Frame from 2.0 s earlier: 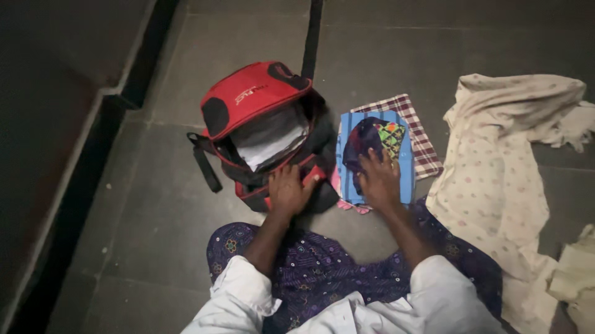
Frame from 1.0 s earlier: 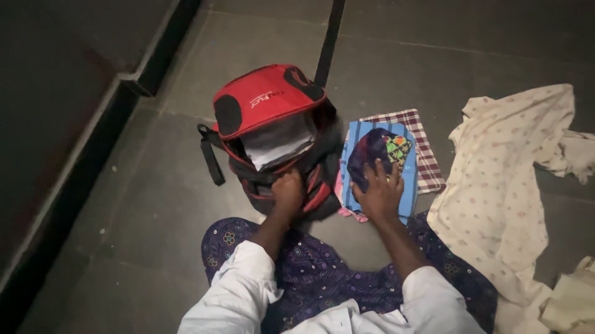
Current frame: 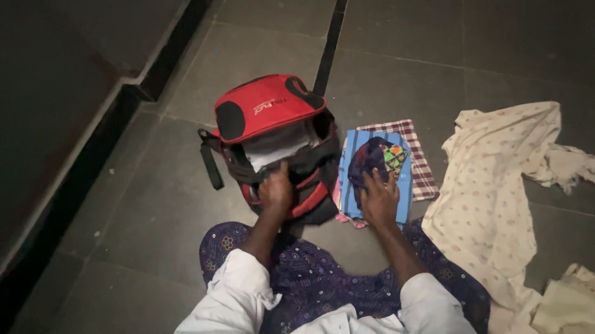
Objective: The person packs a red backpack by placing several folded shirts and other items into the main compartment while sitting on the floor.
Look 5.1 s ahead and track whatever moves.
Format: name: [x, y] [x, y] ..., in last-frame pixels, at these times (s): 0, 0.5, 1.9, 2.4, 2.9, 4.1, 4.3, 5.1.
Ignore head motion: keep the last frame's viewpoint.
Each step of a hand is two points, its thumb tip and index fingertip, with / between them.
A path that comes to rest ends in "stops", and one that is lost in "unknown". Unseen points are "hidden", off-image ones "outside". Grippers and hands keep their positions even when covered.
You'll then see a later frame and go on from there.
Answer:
red and black backpack: [276, 147] [271, 134] [255, 107] [263, 109] [264, 111] [264, 121] [267, 121] [272, 131]
dark cloth with colorful patch: [377, 164] [376, 165] [303, 163] [302, 169] hidden hidden hidden [289, 152]
left hand: [284, 182]/[285, 168] [269, 100]/[266, 93] [265, 111]/[267, 85] [265, 112]/[265, 93] [273, 113]/[271, 106] [277, 127]/[273, 122] [285, 128]/[283, 125] [297, 144]/[291, 136]
right hand: [362, 192]/[365, 173] [364, 194]/[365, 174] [280, 166]/[280, 156] [287, 153]/[286, 147] [282, 160]/[282, 153] [280, 175]/[279, 164] [285, 180]/[284, 167] [333, 171]/[354, 149]

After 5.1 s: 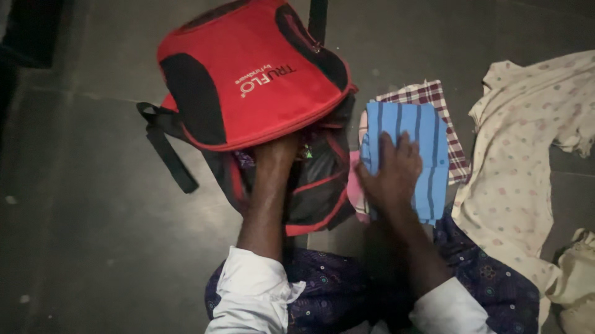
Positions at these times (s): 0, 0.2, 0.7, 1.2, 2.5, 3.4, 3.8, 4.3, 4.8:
red and black backpack: [260, 107] [260, 108] [258, 110] [257, 108] [257, 110] [253, 111] [253, 110] [252, 107] [247, 105]
blue striped shirt: [406, 160] [406, 160] [406, 160] [409, 161] [412, 159] [410, 160] [408, 161] [411, 160] [420, 159]
left hand: [301, 126]/[290, 113] [298, 127]/[289, 113] [293, 119]/[288, 111] [293, 123]/[288, 111] [290, 117]/[286, 110] [291, 119]/[286, 109] [290, 117]/[285, 107] [289, 117]/[283, 107] [280, 113]/[272, 101]
right hand: [358, 165]/[385, 134] [370, 171]/[392, 144] [359, 176]/[389, 146] [408, 165]/[408, 155] [411, 164]/[417, 147] [380, 180]/[391, 154] [416, 169]/[422, 155] [374, 180]/[392, 153] [390, 173]/[399, 147]

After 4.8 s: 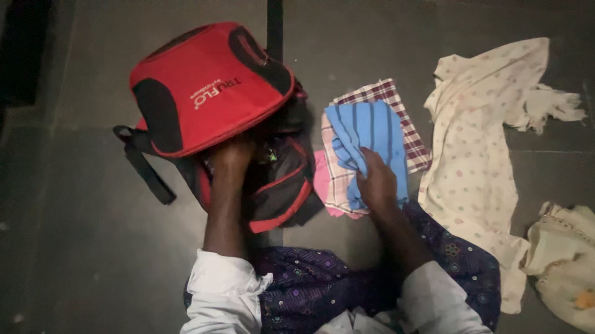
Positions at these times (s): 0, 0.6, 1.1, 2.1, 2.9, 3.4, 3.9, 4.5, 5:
blue striped shirt: [369, 151] [362, 140] [358, 140] [346, 147] [343, 148] [339, 148] [336, 150] [330, 151] [328, 161]
left hand: [252, 126]/[245, 116] [302, 188]/[289, 170] [347, 178]/[330, 160] [322, 160]/[302, 140] [316, 157]/[299, 147] [316, 174]/[299, 162] [313, 147]/[302, 144] [305, 153]/[299, 144] [303, 155]/[299, 150]
right hand: [359, 171]/[363, 145] [369, 155]/[375, 136] [357, 157]/[365, 156] [342, 174]/[347, 154] [337, 173]/[344, 148] [333, 175]/[341, 152] [355, 158]/[380, 135] [358, 159]/[366, 138] [356, 158]/[351, 146]

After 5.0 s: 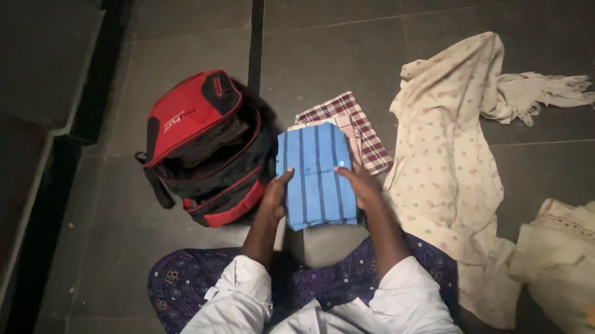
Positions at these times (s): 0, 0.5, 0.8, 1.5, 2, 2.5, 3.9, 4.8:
blue striped shirt: [316, 174] [320, 172] [321, 174] [322, 169] [322, 172] [323, 173] [327, 158] [323, 170]
left hand: [291, 170]/[296, 169] [289, 169]/[303, 170] [292, 174]/[303, 175] [300, 178]/[292, 168] [290, 168]/[299, 169] [294, 175]/[307, 177] [330, 187]/[328, 163] [296, 179]/[305, 181]
right hand: [335, 169]/[340, 160] [341, 170]/[350, 157] [343, 170]/[348, 160] [344, 167]/[352, 156] [343, 171]/[352, 161] [343, 170]/[352, 158] [341, 163]/[343, 165] [343, 170]/[365, 150]

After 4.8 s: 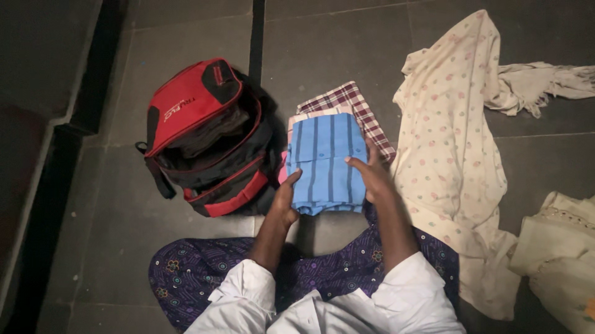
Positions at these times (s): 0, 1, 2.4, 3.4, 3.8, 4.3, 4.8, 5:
blue striped shirt: [327, 162] [331, 157] [339, 177] [324, 190] [341, 178] [341, 178] [335, 180] [335, 182]
left hand: [299, 172]/[309, 173] [331, 168]/[325, 160] [331, 192]/[319, 191] [317, 181]/[315, 179] outside [330, 309]/[325, 291] [306, 319]/[304, 292] [249, 178]/[246, 166]
right hand: [348, 162]/[370, 142] [353, 155]/[351, 158] [356, 165]/[344, 164] [332, 181]/[339, 166] [343, 170]/[341, 164] [344, 170]/[342, 165] [336, 178]/[342, 164] [337, 179]/[340, 170]

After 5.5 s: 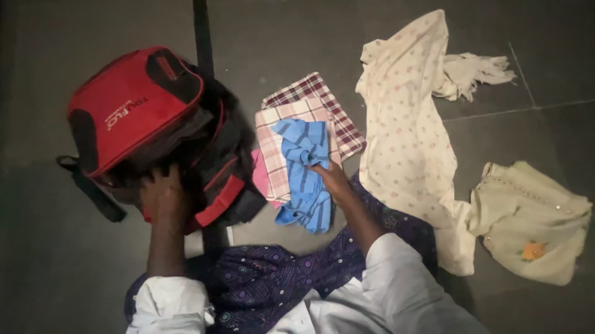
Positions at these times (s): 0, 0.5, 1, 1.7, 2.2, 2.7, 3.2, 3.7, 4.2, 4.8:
red and black backpack: [163, 137] [157, 141] [137, 138] [113, 138] [111, 137] [121, 137] [131, 134] [122, 132] [128, 133] [138, 132]
blue striped shirt: [305, 173] [312, 176] [315, 180] [211, 191] [226, 174] [235, 171] [219, 165] [227, 157] [215, 171] [222, 171]
left hand: [190, 198]/[176, 172] [164, 140]/[160, 136] [129, 125]/[112, 119] [126, 129]/[110, 127] [125, 128]/[105, 127] [125, 133]/[105, 128] [126, 131]/[104, 126] [128, 134]/[109, 128] [127, 135]/[107, 131] [144, 129]/[120, 127]
right hand: [311, 166]/[310, 161] [317, 167]/[314, 162] [314, 168]/[314, 162] [180, 151]/[186, 148] [194, 144]/[180, 131] [207, 142]/[203, 127] [216, 140]/[225, 128] [177, 157]/[170, 150] [210, 161]/[209, 144] [196, 160]/[197, 145]

